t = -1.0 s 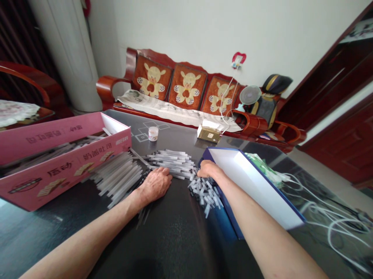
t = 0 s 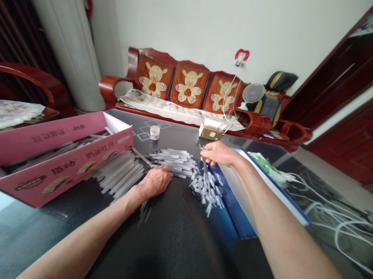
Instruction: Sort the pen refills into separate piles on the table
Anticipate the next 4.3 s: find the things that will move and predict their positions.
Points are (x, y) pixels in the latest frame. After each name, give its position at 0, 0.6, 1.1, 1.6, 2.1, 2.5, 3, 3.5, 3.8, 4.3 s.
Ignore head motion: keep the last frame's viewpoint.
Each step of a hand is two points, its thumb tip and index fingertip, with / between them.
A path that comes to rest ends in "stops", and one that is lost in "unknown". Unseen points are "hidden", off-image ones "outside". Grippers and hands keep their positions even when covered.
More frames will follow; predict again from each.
small bunch of pen refills: (205, 164) (163, 208) (158, 202) hidden hidden hidden hidden hidden hidden hidden
thin pen refill: hidden hidden hidden hidden hidden hidden hidden hidden (217, 198) (188, 183)
left hand: (172, 177)/(169, 182) (167, 163)/(170, 162) (154, 153)/(157, 151) (164, 162)/(166, 159) (168, 167)/(171, 164) (170, 169)/(173, 167) (171, 171)/(174, 169) (172, 171)/(174, 169) (171, 171)/(174, 169) (161, 159)/(163, 156)
right hand: (202, 156)/(203, 160) (170, 180)/(170, 186) (154, 228)/(164, 192) (163, 191)/(168, 176) (225, 207)/(217, 204) (217, 201)/(214, 198) (217, 199)/(215, 194) (221, 205)/(218, 203) (220, 205)/(218, 202) (193, 191)/(191, 192)

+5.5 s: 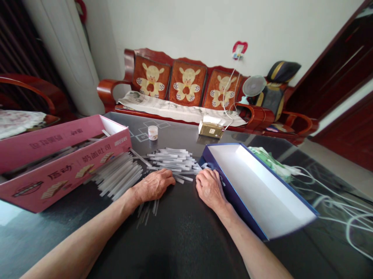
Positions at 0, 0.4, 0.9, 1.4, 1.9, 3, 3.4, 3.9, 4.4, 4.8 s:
translucent white pen barrel: (178, 180) (178, 180) (178, 180) (179, 179) (182, 176) (178, 173) (172, 165) (177, 170) (158, 174) (158, 173)
left hand: (167, 184)/(173, 187) (167, 182)/(173, 186) (164, 181)/(170, 184) (166, 182)/(169, 185) (168, 182)/(171, 185) (173, 182)/(174, 184) (172, 164)/(171, 173) (174, 169)/(178, 162) (176, 177)/(175, 173) (177, 175)/(174, 177)
right hand: (198, 179)/(197, 181) (203, 177)/(200, 180) (206, 176)/(204, 178) (185, 181)/(182, 179) (194, 179)/(191, 178) (182, 177)/(183, 177) (179, 178)/(181, 178) (188, 171)/(183, 171) (182, 173)/(182, 175) (183, 173)/(183, 175)

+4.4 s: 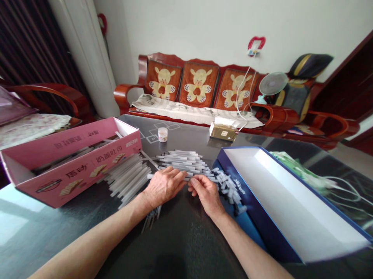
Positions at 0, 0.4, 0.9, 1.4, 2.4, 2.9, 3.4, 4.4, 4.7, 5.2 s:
translucent white pen barrel: (167, 177) (167, 177) (166, 176) (165, 175) (165, 175) (163, 177) (164, 176) (159, 175) (158, 172) (153, 168)
thin black pen refill: hidden hidden hidden hidden hidden hidden hidden (188, 180) (188, 180) (176, 201)
left hand: (185, 182)/(184, 178) (186, 180)/(182, 181) (186, 180)/(180, 182) (186, 180)/(180, 182) (186, 181)/(179, 182) (184, 179)/(179, 180) (185, 180)/(183, 179) (185, 181)/(182, 180) (183, 181)/(180, 177) (176, 171)/(174, 167)
right hand: (192, 178)/(191, 181) (192, 178)/(192, 180) (192, 178)/(190, 179) (190, 180)/(189, 176) (192, 177)/(188, 177) (195, 180)/(194, 178) (220, 175)/(217, 174) (193, 184)/(188, 177) (196, 182)/(191, 182) (178, 195)/(178, 195)

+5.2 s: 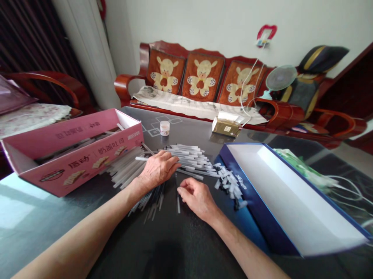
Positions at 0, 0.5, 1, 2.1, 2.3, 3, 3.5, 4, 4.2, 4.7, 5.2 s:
translucent white pen barrel: (155, 161) (200, 175) (191, 170) (190, 171) (188, 173) (169, 165) hidden hidden hidden hidden hidden
left hand: (179, 164)/(177, 161) (214, 222)/(222, 214) (187, 173)/(190, 169) (195, 173)/(185, 186) (197, 171)/(188, 186) (180, 162)/(179, 163) (146, 158)/(145, 162) (159, 157)/(157, 158) (163, 158)/(161, 160) (165, 159)/(163, 163) (169, 159)/(167, 162)
right hand: (180, 189)/(180, 188) (199, 168)/(192, 167) (198, 170)/(200, 167) (199, 170)/(194, 171) (198, 170)/(192, 173) (202, 171)/(197, 172) (189, 179)/(187, 174) (219, 165)/(213, 159) (223, 169)/(217, 168) (200, 176)/(196, 174) (198, 177)/(193, 174)

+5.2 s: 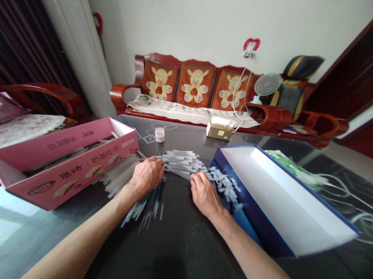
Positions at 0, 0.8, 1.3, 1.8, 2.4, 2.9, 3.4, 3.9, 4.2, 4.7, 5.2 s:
translucent white pen barrel: (180, 174) (172, 182) (164, 179) (165, 183) (164, 183) (164, 182) (164, 182) (164, 182) (164, 182) (162, 180) (164, 178)
left hand: (164, 165)/(162, 168) (175, 157)/(177, 158) (185, 181)/(183, 180) (184, 181)/(181, 184) (182, 181)/(180, 184) (183, 182)/(179, 184) (182, 182)/(179, 184) (181, 182)/(178, 185) (183, 182)/(179, 185) (182, 179)/(181, 177) (182, 180)/(182, 181)
right hand: (193, 181)/(189, 179) (180, 188)/(176, 188) (191, 176)/(188, 178) (190, 177)/(188, 179) (189, 178)/(186, 180) (189, 178)/(186, 179) (187, 179)/(185, 177) (188, 178)/(185, 178) (189, 176)/(186, 183) (214, 171)/(211, 170) (190, 177)/(187, 177)

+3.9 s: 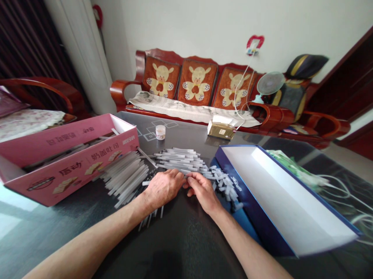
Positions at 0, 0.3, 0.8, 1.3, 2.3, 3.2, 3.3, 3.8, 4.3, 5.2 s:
translucent white pen barrel: (164, 180) (165, 180) (163, 178) (165, 176) (152, 174) (142, 156) (145, 156) (169, 160) (173, 167) (188, 175)
thin black pen refill: hidden hidden hidden (188, 174) (193, 169) (179, 198) (173, 201) stops
left hand: (182, 180)/(179, 183) (183, 181)/(179, 184) (183, 177)/(182, 175) (183, 179)/(183, 179) (179, 174)/(177, 175) (150, 151)/(151, 143) (153, 152)/(156, 143) (174, 166)/(179, 163) (177, 169)/(176, 167) (192, 176)/(181, 189)
right hand: (189, 176)/(186, 176) (190, 175)/(186, 181) (215, 170)/(212, 168) (191, 176)/(188, 175) (205, 170)/(204, 166) (178, 192)/(176, 194) (177, 191)/(174, 193) (192, 173)/(188, 171) (202, 167)/(200, 168) (198, 170)/(195, 173)

